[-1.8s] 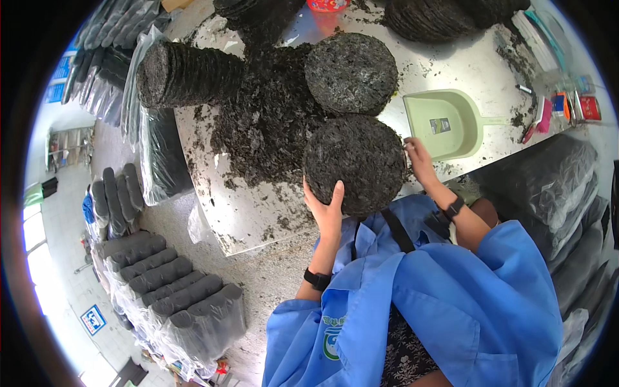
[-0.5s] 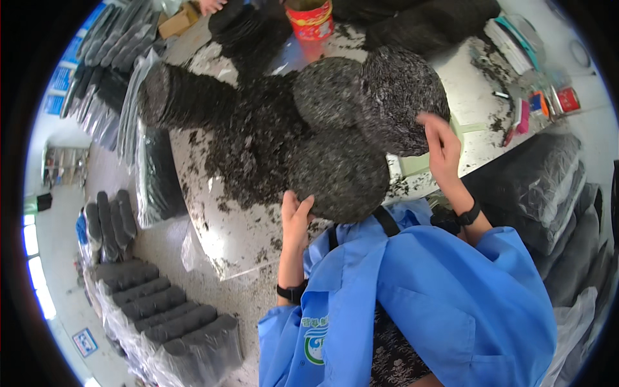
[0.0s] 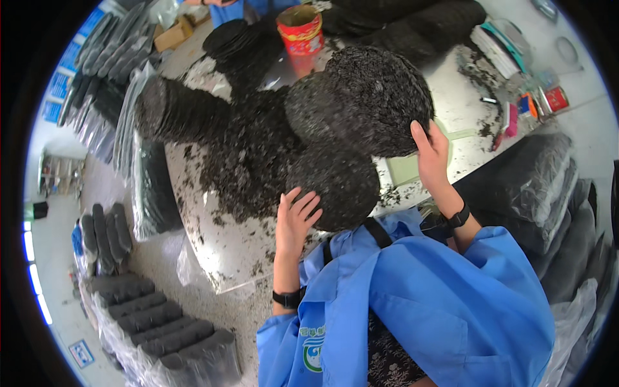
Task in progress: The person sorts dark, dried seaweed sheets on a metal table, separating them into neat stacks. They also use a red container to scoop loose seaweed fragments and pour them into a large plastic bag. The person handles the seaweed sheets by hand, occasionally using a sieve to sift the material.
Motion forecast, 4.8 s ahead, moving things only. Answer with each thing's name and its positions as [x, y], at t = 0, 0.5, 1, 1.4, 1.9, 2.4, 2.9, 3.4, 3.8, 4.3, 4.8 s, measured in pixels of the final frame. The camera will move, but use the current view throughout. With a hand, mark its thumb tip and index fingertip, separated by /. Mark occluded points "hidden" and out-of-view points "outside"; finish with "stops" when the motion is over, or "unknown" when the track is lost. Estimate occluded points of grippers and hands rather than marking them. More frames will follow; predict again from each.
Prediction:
round dried seaweed sheets: [379, 101] [324, 169] [243, 228] [254, 235] [254, 235] [254, 235] [254, 235] hidden hidden hidden hidden
round dried seaweed sheets: [335, 186] [335, 186] [335, 186] [330, 180] [394, 117] [364, 117] [293, 193] [255, 235] [253, 240] stops
round dried seaweed sheets: hidden hidden hidden hidden [334, 184] [334, 184] [334, 184] [334, 184] [385, 124] [333, 166] [348, 149]
left hand: [283, 195]/[300, 186] [303, 197]/[286, 181] [239, 255]/[231, 245] [254, 246]/[240, 242] [319, 207]/[293, 201] [290, 194]/[302, 187] [275, 222]/[264, 214] [274, 252]/[253, 243] [297, 213]/[283, 208] [311, 209]/[294, 208] [292, 208]/[297, 205]
right hand: [409, 130]/[404, 121] [368, 158]/[368, 138] [362, 227]/[352, 196] [362, 207]/[361, 191] [423, 135]/[428, 117] [399, 161]/[392, 147] [356, 185]/[354, 156] [365, 222]/[345, 196] [414, 126]/[423, 107] [364, 208]/[357, 194] [379, 176]/[378, 167]

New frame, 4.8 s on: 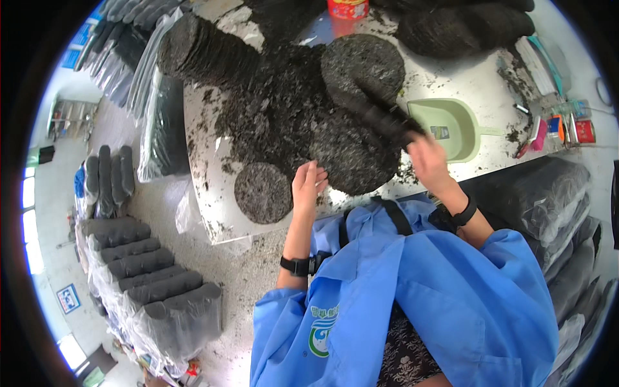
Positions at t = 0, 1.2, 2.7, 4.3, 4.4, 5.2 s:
round dried seaweed sheets: [379, 114] [336, 152] [415, 100] [265, 186] stops
round dried seaweed sheets: hidden hidden hidden [348, 144] [347, 141] [429, 109]
left hand: [309, 165]/[314, 163] [308, 181]/[313, 167] [303, 181]/[305, 164] [277, 201]/[267, 194] [277, 199]/[266, 194] [332, 169]/[305, 151]
right hand: [408, 147]/[408, 137] [386, 132]/[382, 109] [457, 113]/[455, 101] [371, 179]/[365, 158] [371, 174]/[367, 155] [461, 125]/[463, 111]

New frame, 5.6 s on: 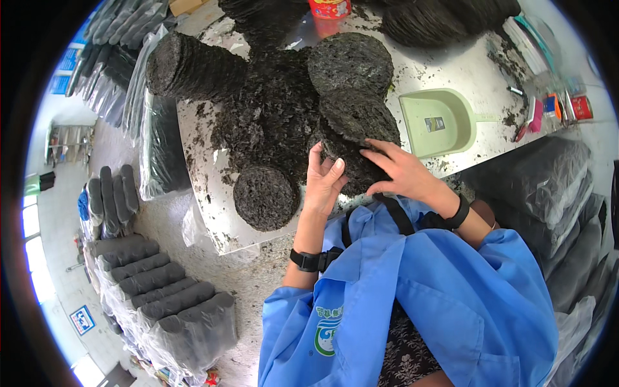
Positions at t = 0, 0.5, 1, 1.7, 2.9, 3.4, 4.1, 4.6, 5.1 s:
round dried seaweed sheets: [358, 126] [362, 128] [433, 94] [357, 138] [259, 200] stops
round dried seaweed sheets: hidden hidden hidden hidden [345, 140] [334, 145] [331, 156] stops
left hand: [342, 161]/[326, 142] [347, 161]/[340, 140] [305, 187]/[298, 166] [318, 188]/[273, 166] [285, 184]/[274, 176] [357, 173]/[337, 157] [346, 190]/[328, 167] [350, 190]/[327, 165] [345, 191]/[328, 169]
right hand: [370, 194]/[366, 152] [373, 177]/[374, 145] [478, 108]/[466, 106] [408, 137]/[409, 113] [372, 172]/[366, 148] [363, 195]/[362, 159] [349, 206]/[356, 168] [351, 208]/[349, 168] [353, 200]/[353, 170]

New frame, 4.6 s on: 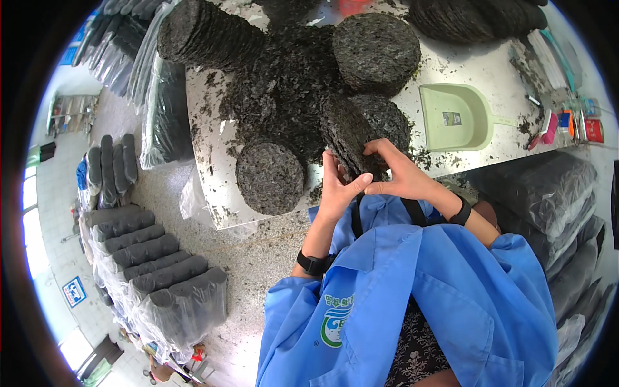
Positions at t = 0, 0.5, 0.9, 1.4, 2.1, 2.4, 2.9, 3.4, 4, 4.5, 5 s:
round dried seaweed sheets: [350, 137] [351, 143] [424, 102] [363, 134] [400, 115] [376, 134] [333, 153] [322, 143] [349, 126] [364, 111] [363, 131]
left hand: [368, 174]/[344, 145] [362, 174]/[345, 149] [299, 191]/[295, 167] [358, 171]/[332, 139] [317, 177]/[303, 158] [349, 182]/[317, 144] [313, 176]/[291, 161] [312, 175]/[316, 160] [327, 163]/[328, 150] [341, 157]/[337, 144] [355, 180]/[338, 164]
right hand: [367, 192]/[368, 151] [370, 184]/[372, 153] [461, 111]/[462, 96] [386, 165]/[381, 141] [438, 125]/[446, 98] [425, 134]/[427, 107] [397, 162]/[386, 120] [362, 178]/[368, 167] [398, 148]/[400, 154] [456, 110]/[457, 110] [402, 127]/[393, 104]

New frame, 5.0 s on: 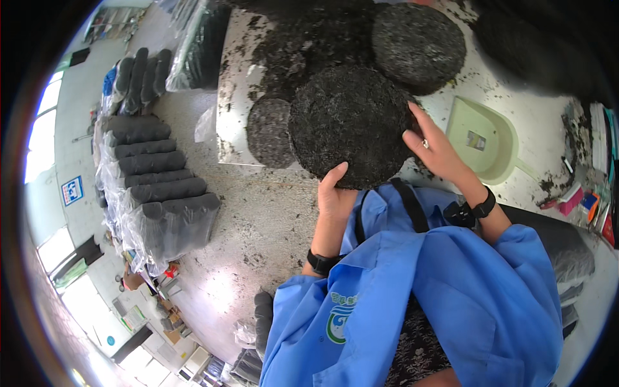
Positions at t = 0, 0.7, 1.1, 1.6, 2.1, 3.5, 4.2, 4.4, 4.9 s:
round dried seaweed sheets: [351, 127] [268, 123] [264, 125] [264, 125] [264, 125] [264, 125] [264, 125] [264, 125] hidden
round dried seaweed sheets: hidden [378, 121] [361, 116] [455, 110] [429, 110] [364, 100] [396, 117] [353, 112] [269, 127]
left hand: [343, 165]/[336, 143] [300, 141]/[288, 126] [364, 159]/[357, 121] [297, 138]/[301, 125] [284, 135]/[283, 116] [347, 135]/[347, 104] [380, 148]/[380, 120] [323, 145]/[318, 120] [259, 139]/[246, 125]
right hand: [408, 131]/[411, 105] [389, 167]/[383, 132] [354, 178]/[369, 141] [484, 141]/[489, 126] [473, 133]/[490, 112] [403, 108]/[406, 94] [412, 120]/[413, 119] [469, 129]/[469, 127] [401, 161]/[398, 141]

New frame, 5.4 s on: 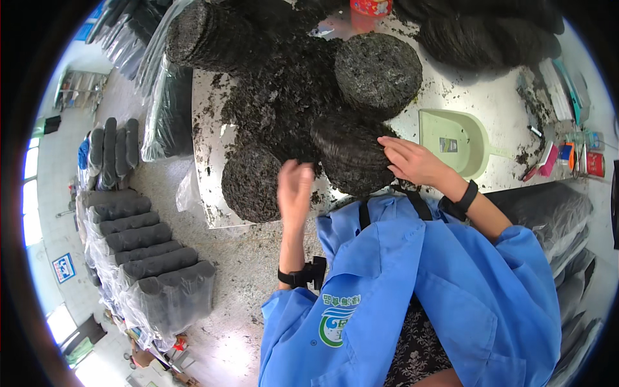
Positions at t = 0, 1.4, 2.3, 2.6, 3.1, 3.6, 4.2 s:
round dried seaweed sheets: [353, 145] [354, 133] [438, 89] [360, 128] [425, 85] [368, 131] [310, 172]
left hand: [307, 170]/[293, 161] [367, 173]/[342, 135] [316, 172]/[313, 144] [360, 169]/[344, 131] [297, 168]/[292, 144] [333, 179]/[356, 167] [277, 193]/[258, 181]
right hand: [390, 167]/[388, 154] [371, 184]/[370, 147] [454, 119]/[456, 98] [376, 177]/[372, 142] [448, 111]/[465, 83] [429, 139]/[435, 109] [373, 162]/[372, 139]

